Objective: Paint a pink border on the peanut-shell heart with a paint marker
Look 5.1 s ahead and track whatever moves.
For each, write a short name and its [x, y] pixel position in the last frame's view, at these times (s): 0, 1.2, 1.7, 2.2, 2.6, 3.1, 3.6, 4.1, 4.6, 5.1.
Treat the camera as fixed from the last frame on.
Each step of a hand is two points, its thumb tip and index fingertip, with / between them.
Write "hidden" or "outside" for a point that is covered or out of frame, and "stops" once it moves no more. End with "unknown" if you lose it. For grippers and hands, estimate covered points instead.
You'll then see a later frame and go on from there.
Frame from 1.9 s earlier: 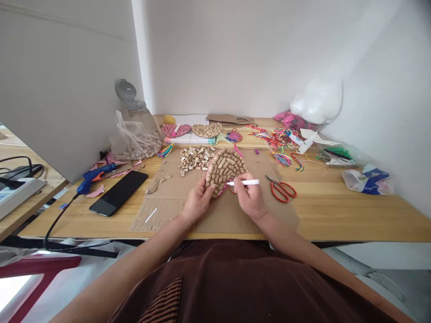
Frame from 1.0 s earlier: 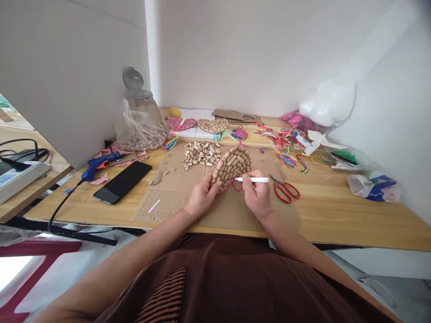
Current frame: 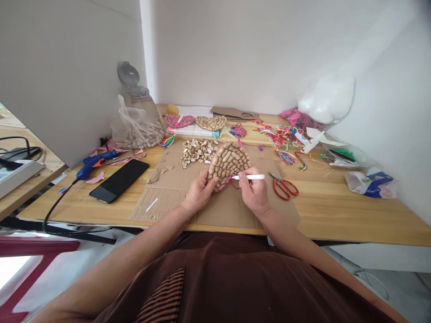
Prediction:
white paint marker with pink tip: [249, 178] [238, 181] [240, 179] stops
right hand: [240, 174]/[241, 180] [230, 181]/[230, 184] [230, 180]/[231, 182] [231, 178]/[233, 182] [227, 180]/[232, 184] [230, 178]/[234, 183] [233, 179]/[233, 182] [230, 180]/[233, 183] [229, 179]/[235, 184] [231, 178]/[237, 184]

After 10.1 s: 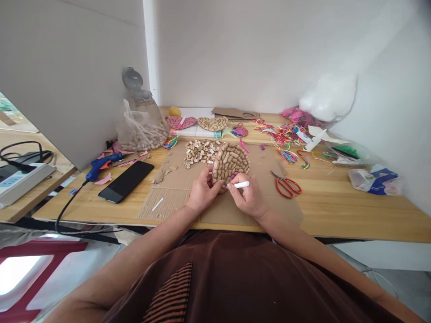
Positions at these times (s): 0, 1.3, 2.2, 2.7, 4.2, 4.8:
peanut-shell heart with partly pink border: [230, 163] [229, 163] [228, 163] [228, 164] [214, 157] [205, 160]
white paint marker with pink tip: [239, 185] [242, 183] [242, 183] [244, 180] [245, 189] [242, 195]
left hand: [225, 181]/[219, 171] [224, 182]/[219, 170] [223, 181]/[217, 170] [223, 181]/[218, 171] [217, 174]/[209, 164] [219, 178]/[212, 164]
right hand: [230, 184]/[232, 189] [232, 182]/[234, 186] [233, 181]/[235, 186] [234, 179]/[236, 183] [235, 186]/[234, 187] [235, 195]/[232, 192]

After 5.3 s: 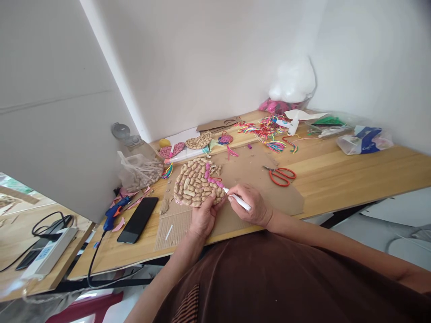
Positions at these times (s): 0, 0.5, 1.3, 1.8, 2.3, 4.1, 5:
left hand: [216, 193]/[207, 183] [217, 196]/[207, 187] [217, 196]/[208, 187] [216, 196]/[206, 186] [217, 196]/[208, 186] [221, 198]/[216, 191] [223, 198]/[214, 189]

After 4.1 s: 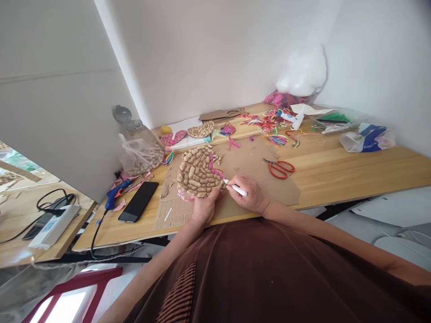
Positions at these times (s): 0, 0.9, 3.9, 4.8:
white paint marker with pink tip: [236, 188] [240, 182] [248, 176] [249, 176]
right hand: [229, 186]/[230, 190] [233, 182]/[234, 184] [240, 173]/[244, 180] [241, 174]/[240, 179]

